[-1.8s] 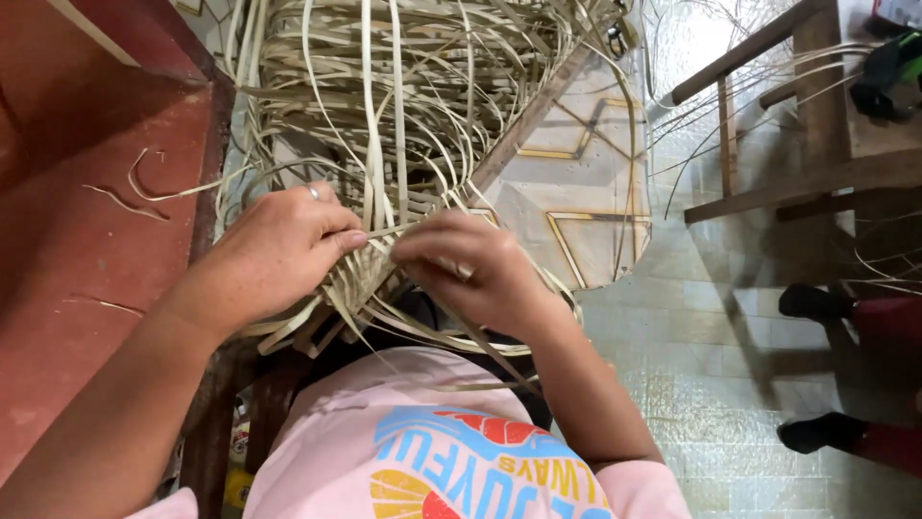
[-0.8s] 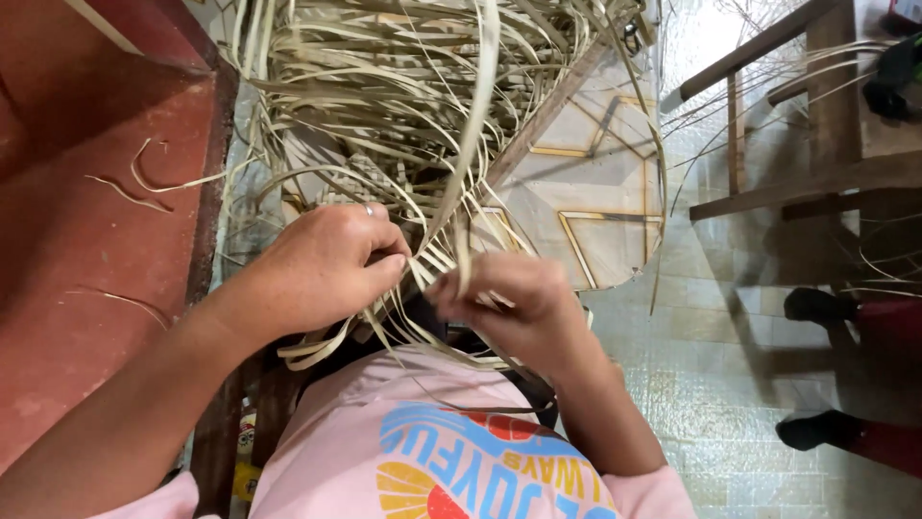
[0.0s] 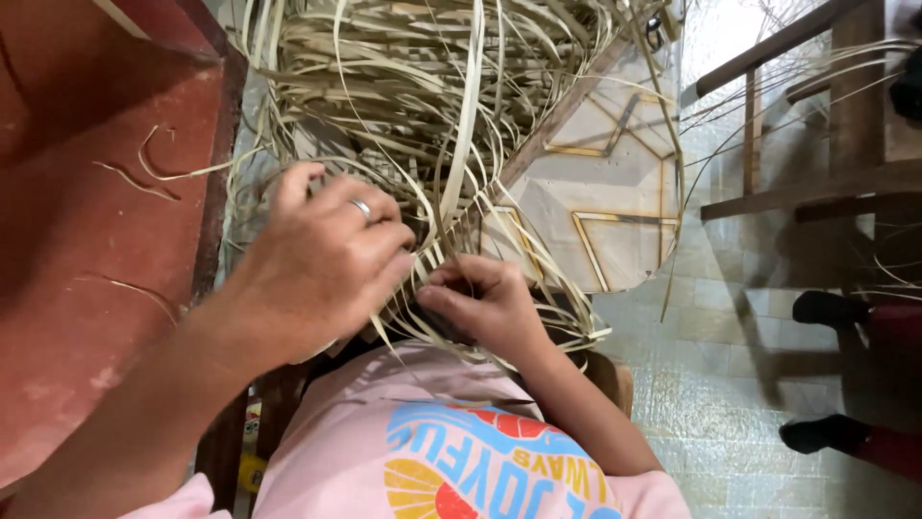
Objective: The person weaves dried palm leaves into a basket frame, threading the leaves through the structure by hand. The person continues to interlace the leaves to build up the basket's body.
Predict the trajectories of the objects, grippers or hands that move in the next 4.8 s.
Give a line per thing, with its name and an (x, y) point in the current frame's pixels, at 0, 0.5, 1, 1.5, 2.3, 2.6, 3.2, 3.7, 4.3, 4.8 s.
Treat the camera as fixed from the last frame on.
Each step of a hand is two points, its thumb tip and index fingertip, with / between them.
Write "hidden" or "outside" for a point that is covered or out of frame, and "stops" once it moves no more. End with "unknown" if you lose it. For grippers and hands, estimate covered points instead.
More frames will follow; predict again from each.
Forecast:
bunch of dried palm leaf strips: (464, 137) (472, 126) (501, 125) (580, 193) (606, 165) (500, 144) (549, 202) (507, 198) (513, 180) (491, 215)
left hand: (414, 258)/(412, 236) (411, 241)/(404, 264) (414, 246)/(404, 257) (413, 233)/(407, 250) (427, 242)/(413, 249) (415, 250)/(422, 248) (421, 234)/(401, 249) (422, 228)/(406, 242) (428, 218)/(425, 222) (438, 229)/(433, 235)
right hand: (422, 294)/(433, 295) (492, 234)/(485, 234) (439, 218)/(447, 213) (483, 301)/(502, 299) (539, 222)/(571, 208) (459, 212)/(461, 211) (512, 256)/(531, 256) (446, 259)/(450, 249) (443, 230)/(464, 229) (448, 279)/(451, 276)

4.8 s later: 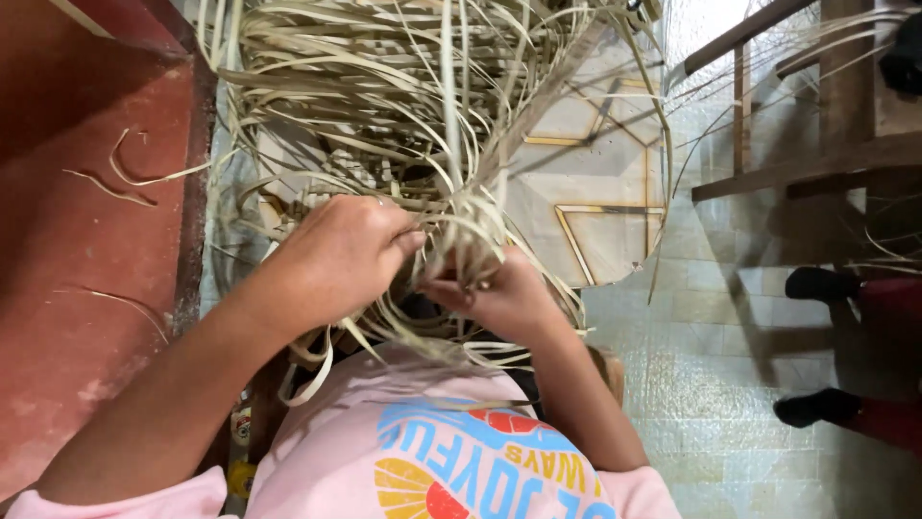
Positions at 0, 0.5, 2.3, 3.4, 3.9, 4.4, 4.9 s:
left hand: (413, 235)/(409, 240) (408, 214)/(407, 221) (307, 44)/outside (269, 260)/(274, 258) (367, 349)/(397, 301) (452, 507)/(459, 463) (462, 458)/(466, 447)
right hand: (426, 286)/(430, 282) (423, 256)/(432, 281) (513, 269)/(508, 235) (400, 247)/(387, 214) (440, 190)/(446, 118) (511, 400)/(504, 405) (460, 409)/(474, 431)

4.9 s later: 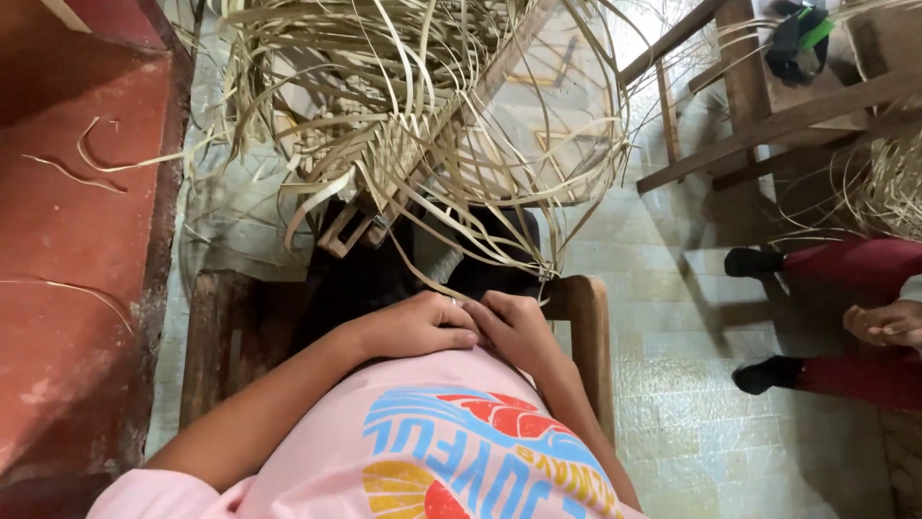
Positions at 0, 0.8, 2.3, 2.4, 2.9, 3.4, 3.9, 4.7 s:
left hand: (481, 343)/(481, 344) (455, 287)/(451, 282) (396, 125)/(396, 122) (399, 129)/(400, 118) (400, 55)/(435, 74) (397, 51)/(425, 73) (357, 120)/(372, 106) (437, 106)/(448, 104)
right hand: (472, 308)/(486, 331) (467, 307)/(469, 312) (450, 115)/(445, 91) (442, 113)/(436, 91) (440, 103)/(447, 103) (452, 99)/(425, 95) (444, 94)/(420, 99) (436, 92)/(418, 95)

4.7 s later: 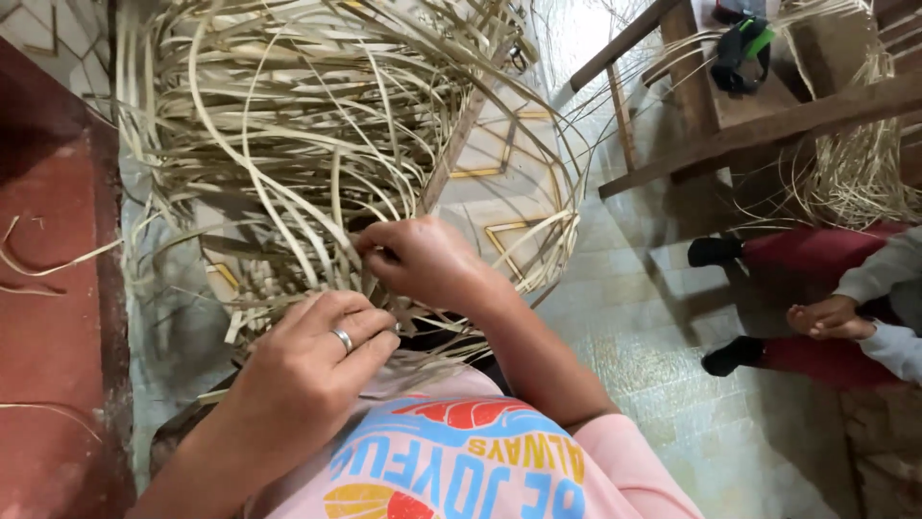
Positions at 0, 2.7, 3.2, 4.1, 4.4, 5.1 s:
long dried palm leaf strip: hidden hidden (398, 488) (369, 255) (382, 262) (198, 260)
right hand: (375, 257)/(358, 252) (287, 397)/(224, 334) (629, 405)/(508, 322) (376, 270)/(370, 259) stops

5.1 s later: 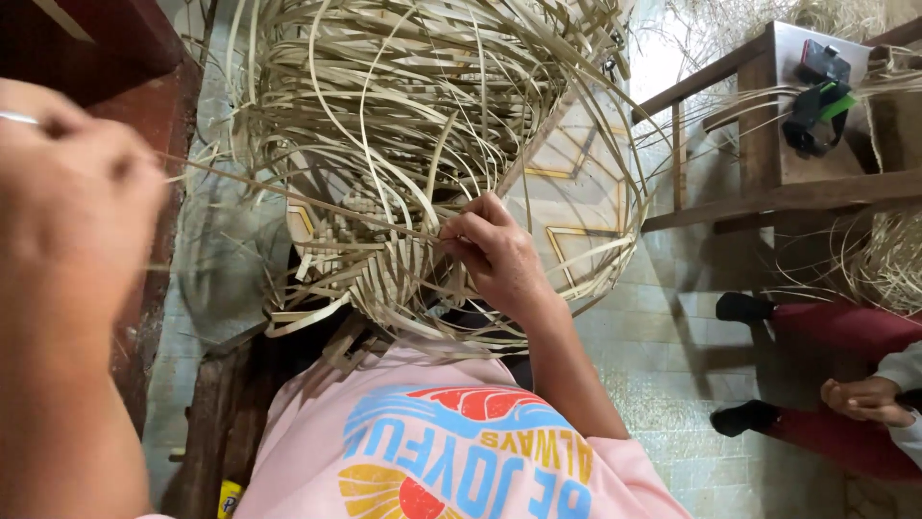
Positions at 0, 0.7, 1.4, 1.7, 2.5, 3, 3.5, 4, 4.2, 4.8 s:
long dried palm leaf strip: (295, 196) (414, 235) (421, 238) (424, 239) (428, 233) (430, 228) (427, 235) (425, 243) (415, 239) hidden
left hand: (144, 166)/(131, 171) (401, 240)/(391, 236) (380, 255)/(382, 250) (395, 244)/(367, 270) (414, 235)/(420, 246) (390, 235)/(373, 259) (404, 257)/(395, 275) (400, 253)/(400, 257) (385, 246)/(385, 250) (409, 253)/(393, 263)
right hand: (450, 241)/(445, 237) (446, 189)/(445, 192) (395, 212)/(401, 215) (445, 7)/(446, 35) (442, 203)/(455, 203) (476, 197)/(487, 202) (461, 186)/(451, 178) (384, 149)/(368, 143) (485, 159)/(474, 153) (452, 248)/(446, 226)

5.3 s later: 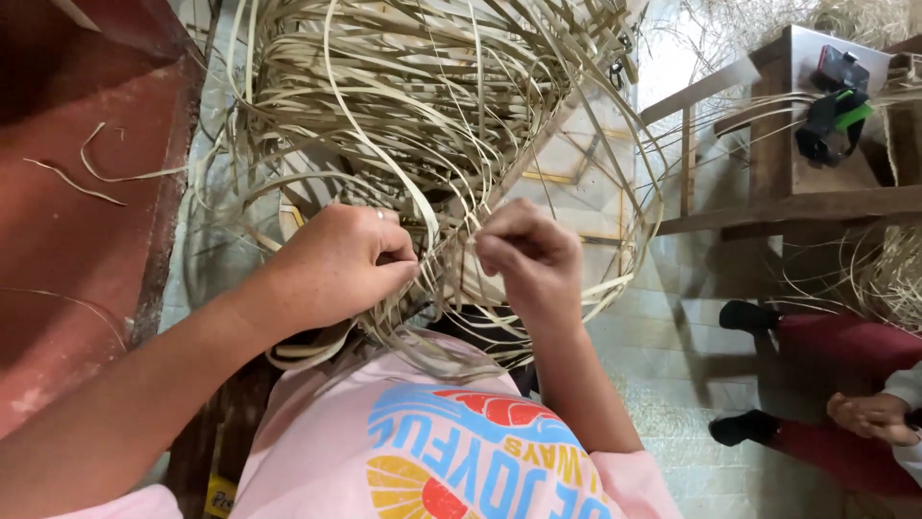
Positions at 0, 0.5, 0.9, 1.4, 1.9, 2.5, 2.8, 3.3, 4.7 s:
bunch of dried palm leaf strips: (598, 296) (572, 315) (573, 315) (571, 317) (571, 316) (566, 246) (503, 215) (507, 266) (514, 289)
left hand: (411, 262)/(398, 278) (411, 262)/(413, 277) (401, 257)/(426, 246) (401, 260)/(389, 264) (410, 259)/(415, 267) (418, 258)/(407, 264) (405, 250)/(408, 266) (417, 256)/(403, 263) (440, 250)/(439, 253)
right hand: (469, 242)/(474, 236) (427, 312)/(417, 296) (430, 292)/(432, 297) (411, 293)/(418, 304) (408, 297)/(420, 310) (536, 274)/(563, 259) (440, 238)/(446, 233) (457, 331)/(469, 312) (464, 303)/(470, 294)

